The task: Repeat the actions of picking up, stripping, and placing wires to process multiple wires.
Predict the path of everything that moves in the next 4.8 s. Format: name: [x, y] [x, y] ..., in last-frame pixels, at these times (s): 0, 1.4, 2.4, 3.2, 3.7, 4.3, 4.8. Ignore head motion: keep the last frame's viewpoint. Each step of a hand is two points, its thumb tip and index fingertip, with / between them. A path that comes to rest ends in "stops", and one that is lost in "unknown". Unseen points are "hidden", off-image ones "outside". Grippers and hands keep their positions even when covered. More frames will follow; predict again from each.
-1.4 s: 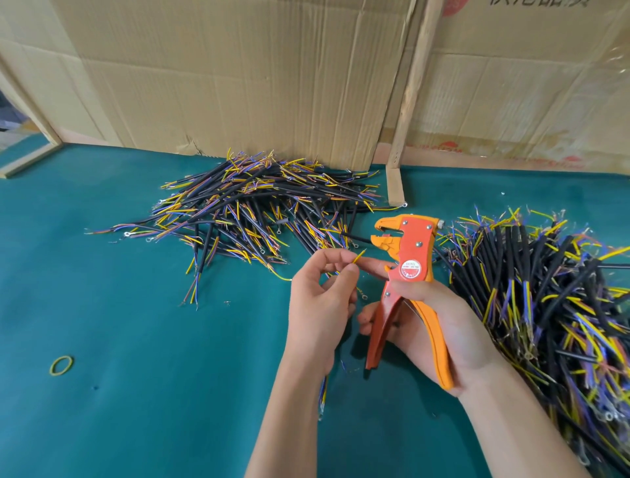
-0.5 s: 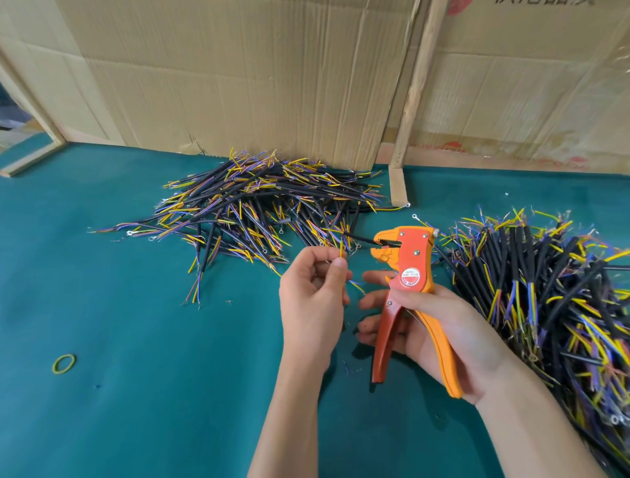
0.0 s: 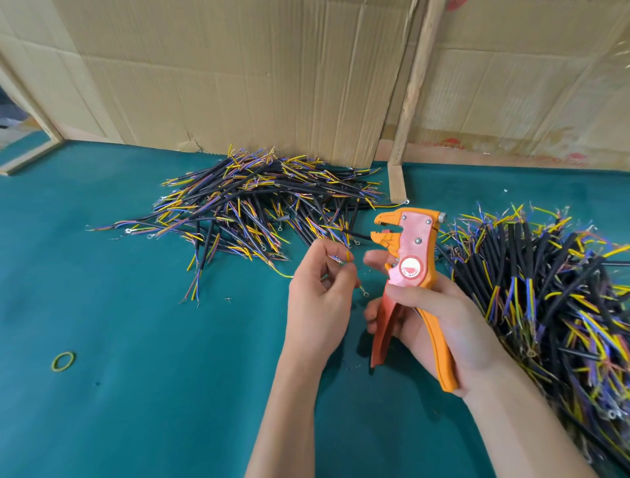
orange wire stripper: [411, 275] [403, 289] [409, 290] [410, 279] [408, 276] [411, 273] [416, 270]
left hand: [349, 266]/[352, 263] [335, 262]/[324, 275] [339, 273]/[332, 281] [339, 268]/[331, 271] [354, 269]/[361, 268] [349, 268]/[353, 273] [345, 266]/[349, 273]
right hand: [388, 291]/[366, 260] [384, 307]/[359, 281] [378, 308]/[355, 298] [385, 298]/[362, 284] [382, 300]/[356, 274] [383, 294]/[357, 265] [390, 291]/[361, 263]

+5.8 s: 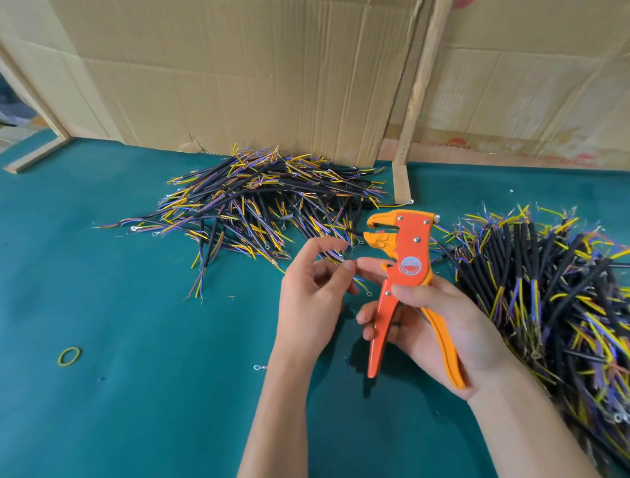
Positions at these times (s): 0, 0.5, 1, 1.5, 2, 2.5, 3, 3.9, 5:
orange wire stripper: [411, 274] [411, 274] [410, 273] [415, 272] [419, 272] [419, 272] [415, 285] [409, 299] [414, 299]
black cable with colored wires: [333, 269] [337, 268] [341, 266] [348, 274] [347, 269] [352, 268] [319, 269] [325, 272] [326, 273]
left hand: [348, 263]/[348, 253] [349, 267]/[366, 258] [350, 255]/[354, 263] [342, 260]/[344, 270] [342, 267]/[345, 274] [349, 267]/[356, 268] [334, 255]/[344, 251] [345, 261]/[356, 258] [346, 261]/[345, 258]
right hand: [389, 292]/[358, 268] [383, 291]/[354, 268] [386, 290]/[352, 266] [390, 288]/[356, 264] [398, 291]/[364, 265] [394, 288]/[364, 264] [397, 314]/[369, 286] [384, 312]/[357, 303] [383, 313]/[358, 316]

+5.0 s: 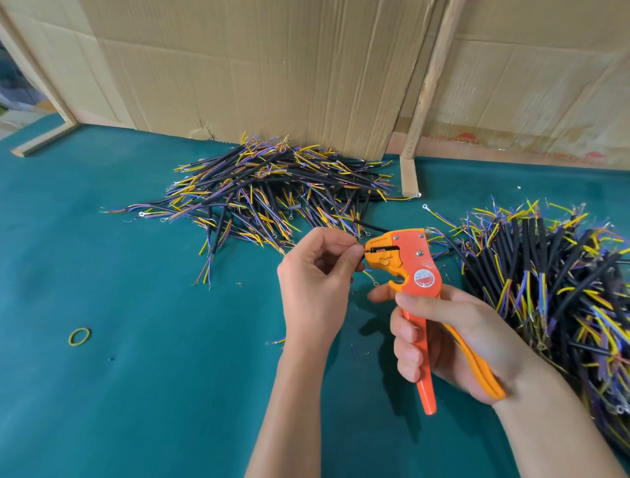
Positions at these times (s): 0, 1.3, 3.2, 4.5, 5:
orange wire stripper: [424, 287] [426, 282] [431, 274] [446, 269] [431, 273]
left hand: [355, 250]/[355, 246] [356, 256]/[374, 252] [395, 184]/[394, 189] [369, 308]/[372, 297] [373, 271]/[371, 267]
right hand: [393, 299]/[367, 303] [399, 315]/[373, 293] [406, 286]/[387, 270] [421, 283]/[389, 260] [411, 290]/[374, 262]

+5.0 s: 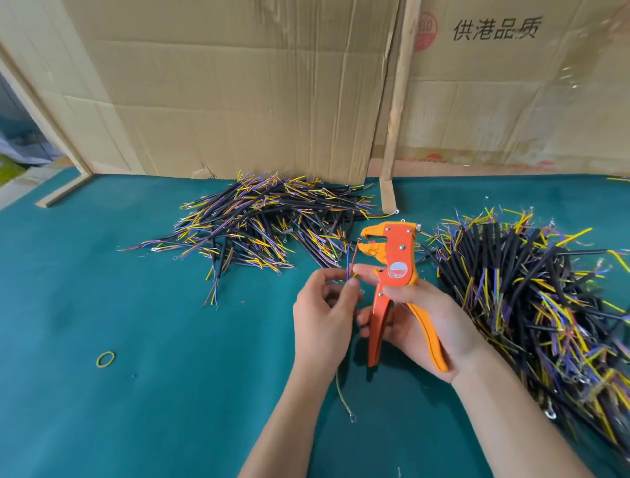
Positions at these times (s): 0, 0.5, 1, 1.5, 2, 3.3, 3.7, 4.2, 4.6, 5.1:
black cable with colored wires: [345, 306] [342, 294] [340, 279] [326, 275] [326, 276] [332, 277] [323, 275] stops
left hand: [354, 281]/[352, 278] [347, 262]/[355, 267] [346, 265]/[355, 253] [335, 261]/[343, 257] [335, 265]/[343, 259] [347, 265]/[350, 261] [332, 260]/[343, 262] [331, 263]/[341, 271] stops
right hand: [381, 292]/[352, 272] [384, 285]/[361, 262] [380, 279]/[360, 263] [381, 285]/[366, 268] [368, 303]/[356, 284] [361, 293]/[351, 289] [380, 293]/[362, 284] [368, 319]/[355, 301] [365, 310]/[356, 304] [368, 299]/[361, 293]

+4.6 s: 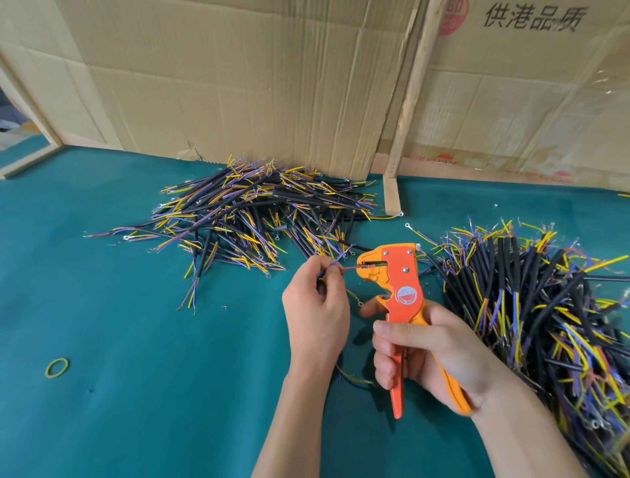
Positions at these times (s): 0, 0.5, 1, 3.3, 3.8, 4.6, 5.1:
orange wire stripper: [407, 304] [412, 297] [400, 304] [401, 296] [401, 295] [436, 284] [449, 280]
left hand: [329, 269]/[341, 281] [332, 270]/[343, 281] [331, 270]/[342, 281] [321, 215]/[317, 213] [258, 235]/[259, 256] [339, 350]/[318, 364] [341, 354]/[319, 370]
right hand: [369, 332]/[357, 321] [373, 319]/[364, 310] [371, 339]/[356, 314] [375, 314]/[356, 298] [378, 311]/[354, 296] [415, 298]/[377, 275] [425, 298]/[388, 266]

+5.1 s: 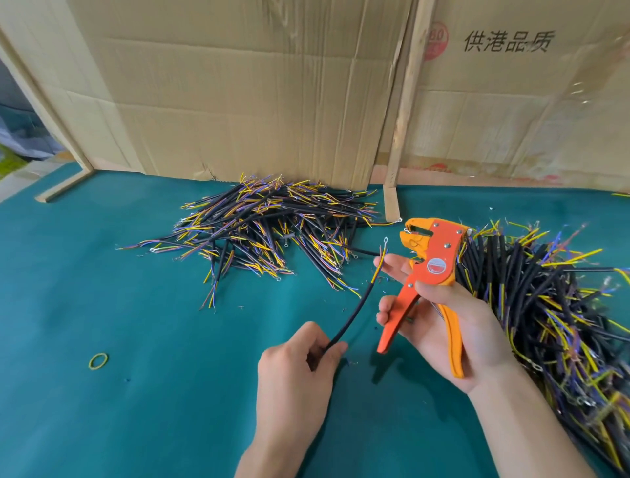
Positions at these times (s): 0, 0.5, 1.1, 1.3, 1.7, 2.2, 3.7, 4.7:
orange wire stripper: [435, 273] [445, 270] [369, 313] [393, 288] [396, 288] [392, 291] [385, 299] [396, 291]
black cable with colored wires: [350, 318] [348, 314] [269, 263] [272, 274] [325, 298] [327, 300] [313, 340] [342, 309]
left hand: [344, 345]/[325, 359] [328, 340]/[335, 337] [245, 209]/[256, 209] [280, 226]/[287, 227] [340, 291]/[346, 288] [338, 295]/[343, 293] [335, 287]/[335, 292] [351, 300]/[354, 290]
right hand: [414, 289]/[383, 264] [423, 280]/[392, 258] [357, 336]/[325, 323] [377, 307]/[343, 292] [376, 304]/[349, 284] [367, 309]/[348, 282] [362, 316]/[339, 295] [369, 310]/[347, 280]

